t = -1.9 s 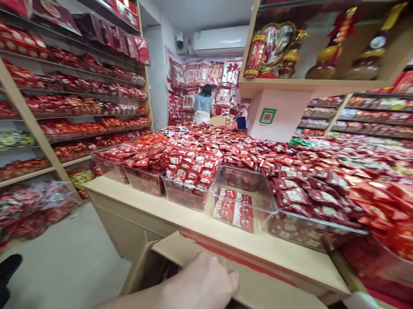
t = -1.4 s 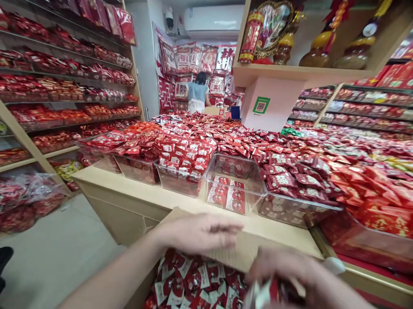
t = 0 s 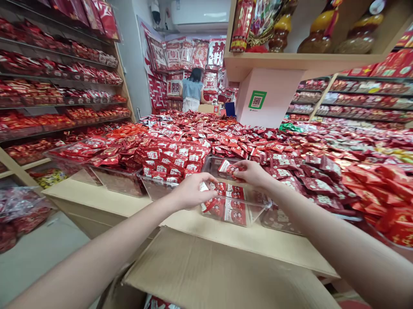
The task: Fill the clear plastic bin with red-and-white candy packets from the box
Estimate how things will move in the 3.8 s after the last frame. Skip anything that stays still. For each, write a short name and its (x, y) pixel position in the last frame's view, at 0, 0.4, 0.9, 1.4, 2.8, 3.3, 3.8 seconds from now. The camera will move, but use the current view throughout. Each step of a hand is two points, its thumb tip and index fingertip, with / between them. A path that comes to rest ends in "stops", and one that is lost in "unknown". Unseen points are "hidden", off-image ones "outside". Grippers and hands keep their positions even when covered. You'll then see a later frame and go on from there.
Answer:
handful of red-and-white candy packets: (228, 169) (217, 181) (215, 182) (205, 166) (223, 173) (218, 184) (220, 187)
left hand: (216, 191)/(216, 182) (213, 203)/(220, 201) (213, 206)/(222, 200) (202, 171)/(202, 159) (228, 181)/(224, 167) (212, 185)/(222, 185) (214, 186)/(224, 186)
right hand: (232, 174)/(232, 168) (219, 183)/(220, 184) (215, 183)/(220, 180) (212, 158)/(213, 168) (229, 172)/(230, 173) (216, 181)/(222, 177) (221, 190)/(220, 188)

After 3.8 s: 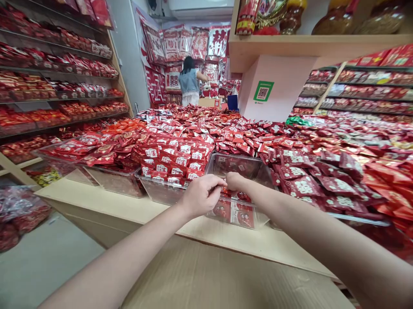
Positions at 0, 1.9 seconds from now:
left hand: (221, 188)/(233, 187) outside
right hand: (226, 189)/(225, 187) outside

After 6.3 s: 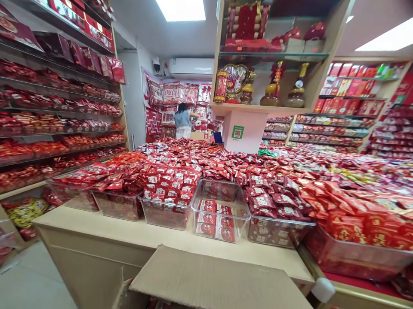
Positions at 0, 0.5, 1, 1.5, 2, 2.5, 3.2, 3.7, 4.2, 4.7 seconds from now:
cardboard box flap: (219, 282) (219, 282) (219, 282) (219, 282) (219, 282) (219, 282) (219, 282) (227, 295) (232, 303) (238, 308)
handful of red-and-white candy packets: hidden hidden (235, 286) (222, 203) (221, 208) (223, 203) (215, 196) (207, 206) stops

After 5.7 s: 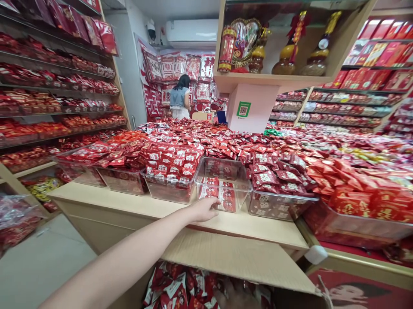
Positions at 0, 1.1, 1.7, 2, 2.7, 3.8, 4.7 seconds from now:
handful of red-and-white candy packets: hidden (231, 271) (224, 192) (221, 196) (218, 203) (207, 233) hidden
left hand: (218, 215)/(220, 205) outside/(239, 222) (229, 182)/(231, 188) (225, 186)/(228, 193) (222, 196)/(226, 204) (228, 215)/(231, 224) (225, 233)/(231, 234)

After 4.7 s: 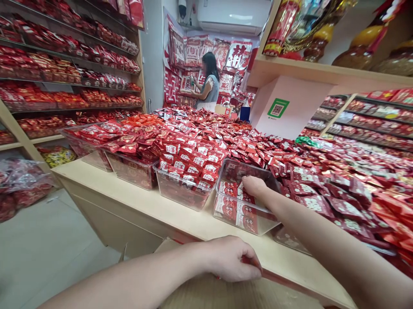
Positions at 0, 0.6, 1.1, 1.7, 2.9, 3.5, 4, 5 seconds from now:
handful of red-and-white candy packets: hidden hidden (240, 259) (237, 251) (249, 210) (247, 217) (248, 212) (266, 171)
left hand: (259, 278)/(265, 276) (257, 278)/(260, 276) (244, 275)/(261, 269) (246, 260)/(260, 246) (258, 216)/(252, 208) (253, 213)/(249, 213) (246, 200)/(247, 197) (242, 212)/(241, 198)
right hand: (248, 182)/(244, 183) (249, 185)/(245, 186) (243, 187)/(239, 187) (241, 180)/(241, 179) (262, 208)/(263, 213) (259, 212)/(257, 217) (259, 230)/(253, 223) (266, 172)/(264, 162)

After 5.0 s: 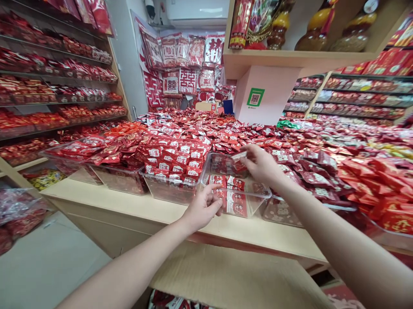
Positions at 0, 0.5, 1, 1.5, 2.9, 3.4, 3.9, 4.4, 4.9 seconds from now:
handful of red-and-white candy packets: (240, 160) (231, 180) (232, 183) (230, 182) (232, 183) (232, 183) hidden hidden hidden
handful of red-and-white candy packets: hidden hidden hidden hidden hidden hidden (244, 225) (231, 176) (228, 184)
left hand: (223, 200)/(222, 188) (223, 206)/(223, 189) (225, 215)/(230, 206) (225, 231)/(230, 227) (219, 249)/(223, 242) (219, 254)/(223, 244) (237, 198)/(260, 227) (241, 178)/(236, 172) (233, 184)/(231, 179)
right hand: (241, 161)/(239, 153) (235, 182)/(231, 178) (236, 185)/(234, 182) (231, 183)/(230, 183) unknown

